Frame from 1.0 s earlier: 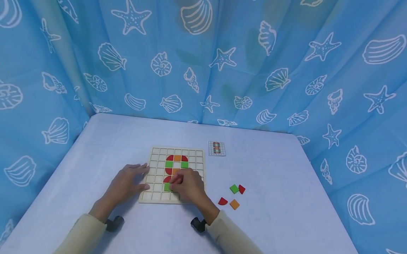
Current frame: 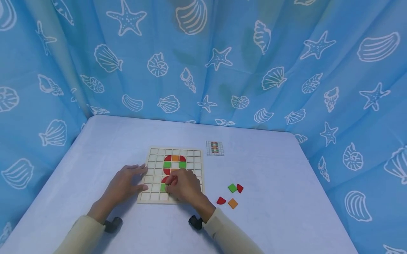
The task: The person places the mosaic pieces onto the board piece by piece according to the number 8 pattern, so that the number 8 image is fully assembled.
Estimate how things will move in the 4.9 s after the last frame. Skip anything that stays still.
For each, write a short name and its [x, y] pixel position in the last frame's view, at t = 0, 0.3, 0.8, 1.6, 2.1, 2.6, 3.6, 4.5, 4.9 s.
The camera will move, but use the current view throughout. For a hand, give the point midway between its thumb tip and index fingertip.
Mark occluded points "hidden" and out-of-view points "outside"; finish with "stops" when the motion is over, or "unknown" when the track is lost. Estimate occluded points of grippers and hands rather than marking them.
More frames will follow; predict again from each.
green square tile: [232, 188] [232, 188] [232, 188] [232, 188] [232, 187] [229, 189] [205, 185] [182, 187] [180, 187]
right hand: [171, 184] [174, 184] [195, 181] [230, 180] [234, 184] [232, 185] [210, 182] [188, 183] [187, 183]

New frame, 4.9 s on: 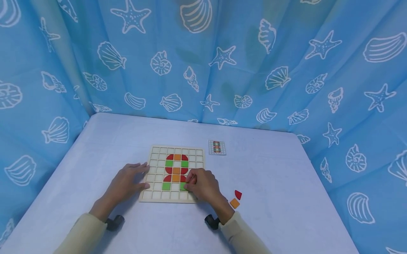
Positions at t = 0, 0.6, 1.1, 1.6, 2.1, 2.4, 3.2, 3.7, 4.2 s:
red quarter-circle tile: [222, 201] [222, 201] [222, 201] [222, 200] [219, 198] [211, 195] [183, 192] [169, 196] [166, 195]
right hand: [189, 183] [197, 179] [216, 184] [223, 196] [222, 195] [215, 192] [188, 188] [175, 190] [172, 191]

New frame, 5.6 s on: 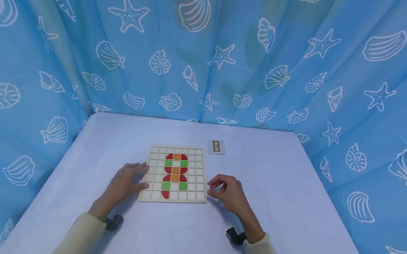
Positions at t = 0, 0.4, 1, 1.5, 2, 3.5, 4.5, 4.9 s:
orange square tile: [233, 203] [233, 203] [232, 202] [227, 203] [208, 196] [174, 194] stops
right hand: [211, 185] [231, 191] [235, 197] [230, 198] [213, 191] [181, 189] [191, 188] [216, 185]

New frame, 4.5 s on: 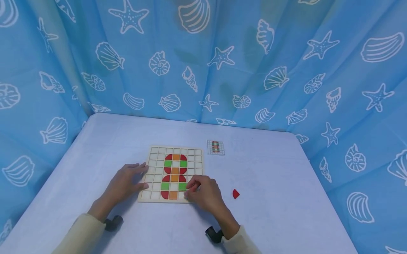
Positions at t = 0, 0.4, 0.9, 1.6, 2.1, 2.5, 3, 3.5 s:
red quarter-circle tile: [236, 193] [236, 193] [236, 194] [233, 191] [229, 189] [228, 192] [220, 191] hidden
right hand: [190, 189] [215, 185] [238, 188] [237, 191] [228, 188] [230, 190] [223, 187] unknown

